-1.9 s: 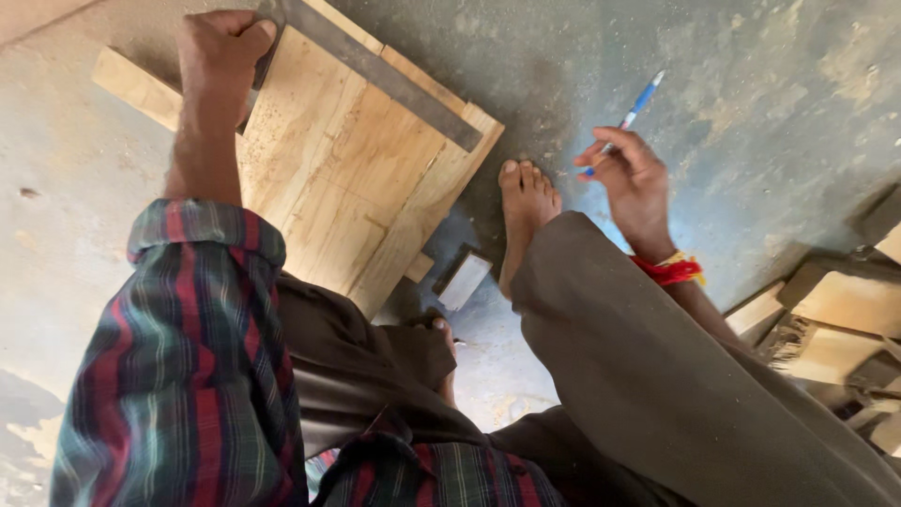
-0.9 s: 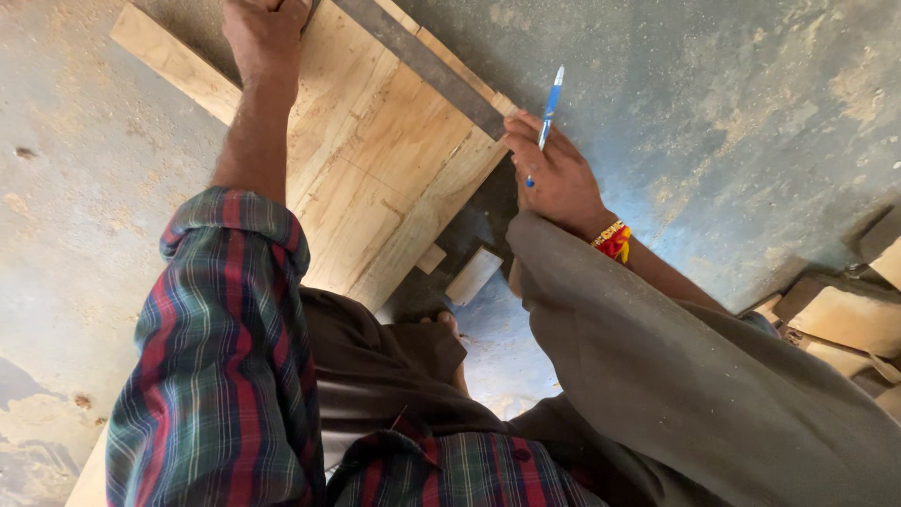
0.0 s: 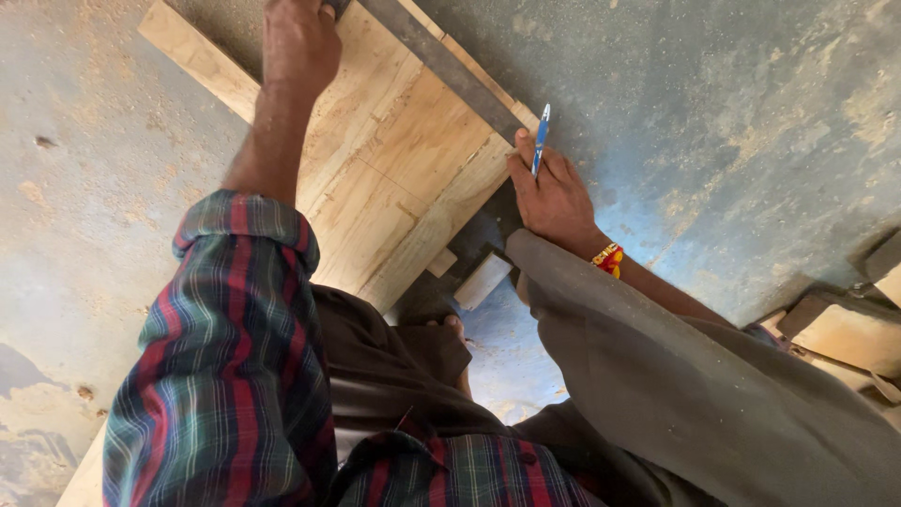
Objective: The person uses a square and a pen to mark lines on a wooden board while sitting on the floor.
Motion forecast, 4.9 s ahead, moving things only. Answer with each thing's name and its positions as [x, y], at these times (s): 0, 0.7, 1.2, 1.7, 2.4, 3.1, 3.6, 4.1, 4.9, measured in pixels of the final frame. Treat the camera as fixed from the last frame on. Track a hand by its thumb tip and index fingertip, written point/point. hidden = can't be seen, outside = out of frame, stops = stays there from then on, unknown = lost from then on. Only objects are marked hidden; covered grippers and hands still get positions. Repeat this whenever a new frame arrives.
metal try square: [434, 54] [435, 60] [434, 58] [421, 52] [403, 41] [403, 43] [404, 43] [402, 41] [410, 44]
blue pen: [539, 146] [541, 148] [543, 147] [568, 92] outside outside outside outside [399, 18]
left hand: [330, 8]/[328, 1] [431, 79]/outside [437, 73]/outside [427, 71]/outside [418, 66]/outside [419, 65]/outside [418, 63]/outside [418, 61]/outside [419, 63]/outside
right hand: [519, 178]/[515, 156] [519, 175]/[515, 149] [521, 183]/[514, 147] [520, 118]/[530, 70] outside outside outside unknown

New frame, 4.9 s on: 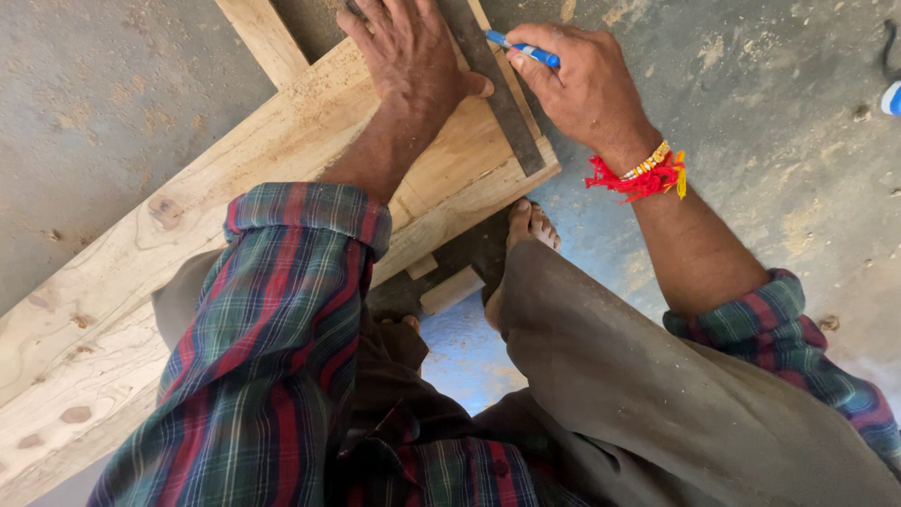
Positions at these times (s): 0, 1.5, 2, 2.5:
blue pen: [521, 49] [571, 173] [575, 187] [552, 125]
left hand: [485, 88]/outside [483, 95]/[426, 9] unknown
right hand: [511, 56]/[515, 43] [562, 180]/[562, 163] [566, 193]/[568, 177] [542, 129]/[543, 122]

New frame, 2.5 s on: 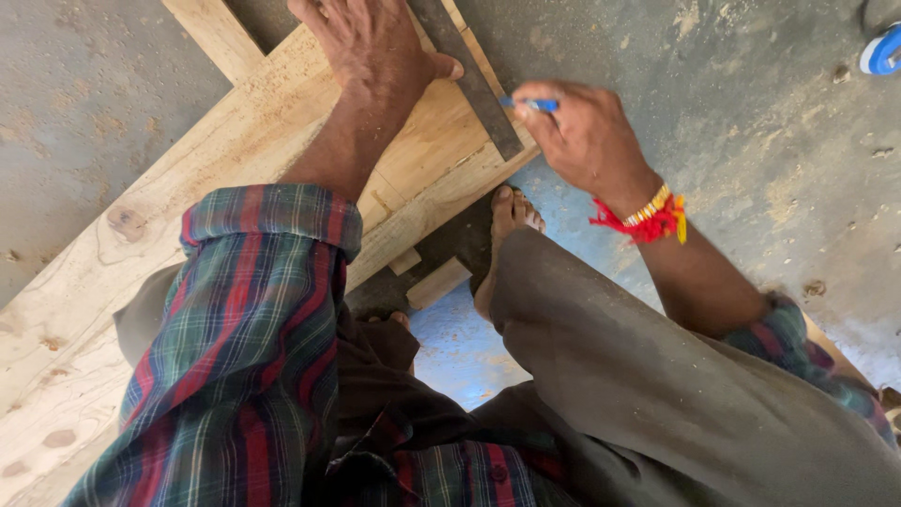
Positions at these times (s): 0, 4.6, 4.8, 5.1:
metal try square: [459, 56] hidden hidden [500, 106]
blue pen: [529, 104] [701, 210] [659, 227] [578, 228]
right hand: [519, 109]/[520, 101] [720, 205]/[701, 208] [690, 211]/[662, 224] [578, 203]/[561, 193]

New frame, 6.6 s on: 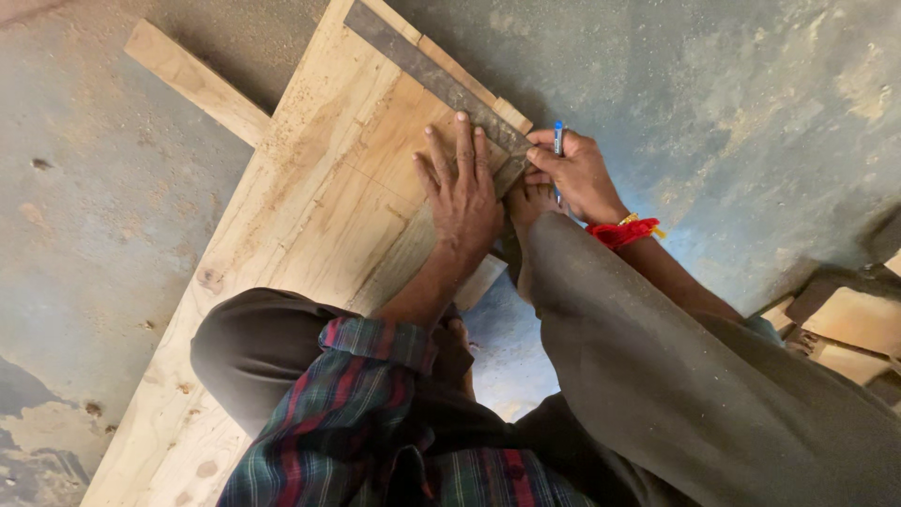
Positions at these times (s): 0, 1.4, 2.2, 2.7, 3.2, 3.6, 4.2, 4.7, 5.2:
metal try square: [442, 85] [449, 83] [446, 86] [447, 87] [447, 85] [444, 85] [443, 75] [428, 68] [433, 71]
blue pen: [558, 163] [560, 163] [560, 158] [559, 165] [561, 163] [559, 167] [580, 105] [434, 4] [431, 17]
left hand: [487, 182]/[474, 129] [491, 194]/[487, 131] [491, 192]/[482, 126] [501, 189]/[484, 125] [498, 196]/[482, 125] [497, 196]/[489, 123] [495, 184]/[486, 117] [505, 182]/[478, 115] [505, 183]/[480, 113]
right hand: [532, 151]/[527, 141] [535, 150]/[529, 143] [536, 153]/[530, 146] [533, 154]/[528, 149] [533, 155]/[530, 146] [532, 155]/[530, 145] [557, 107]/[555, 99] [428, 10]/[429, 7] [409, 3]/[431, 3]

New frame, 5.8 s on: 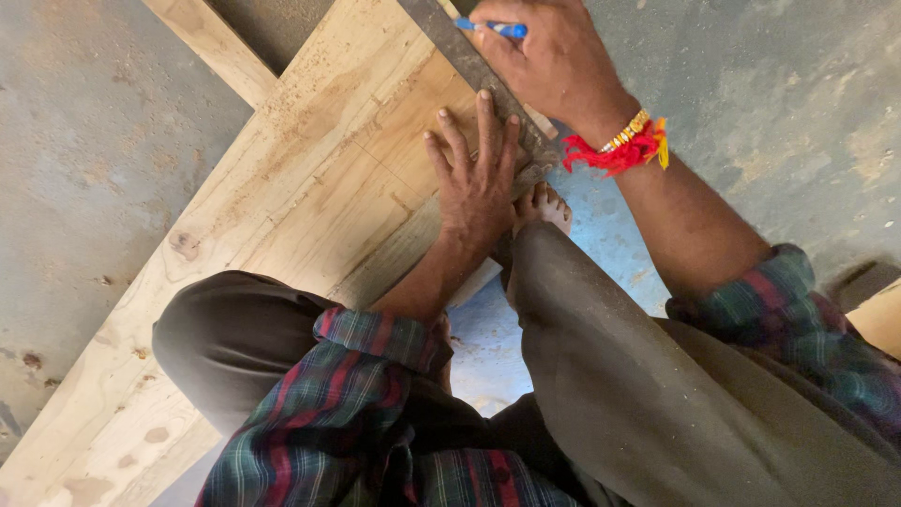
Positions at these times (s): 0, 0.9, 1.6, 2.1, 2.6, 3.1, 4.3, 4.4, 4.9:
metal try square: [474, 68] [481, 75] [481, 80] [484, 81] [486, 80] [484, 83] [469, 64] stops
blue pen: [490, 27] [566, 127] [572, 142] [576, 147] [577, 144] [583, 155] outside outside outside
right hand: [485, 35]/[489, 27] [550, 133]/[553, 118] [562, 146]/[562, 134] [568, 151]/[566, 141] [567, 148]/[566, 138] [573, 156]/[574, 146] outside outside outside

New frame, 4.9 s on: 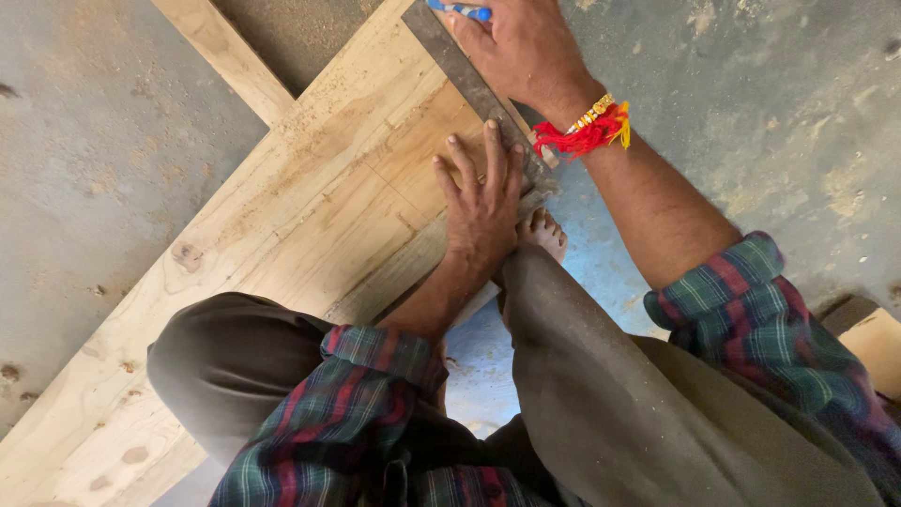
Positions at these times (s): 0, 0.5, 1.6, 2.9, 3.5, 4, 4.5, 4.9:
metal try square: [477, 93] [478, 95] [487, 106] [477, 89] [478, 92] [488, 103] [491, 111] [491, 111]
blue pen: [458, 8] [520, 96] [588, 186] hidden [516, 74] [571, 158] [591, 191] [606, 188]
right hand: [453, 20]/[461, 2] [509, 101]/[509, 89] [580, 195]/[580, 177] unknown

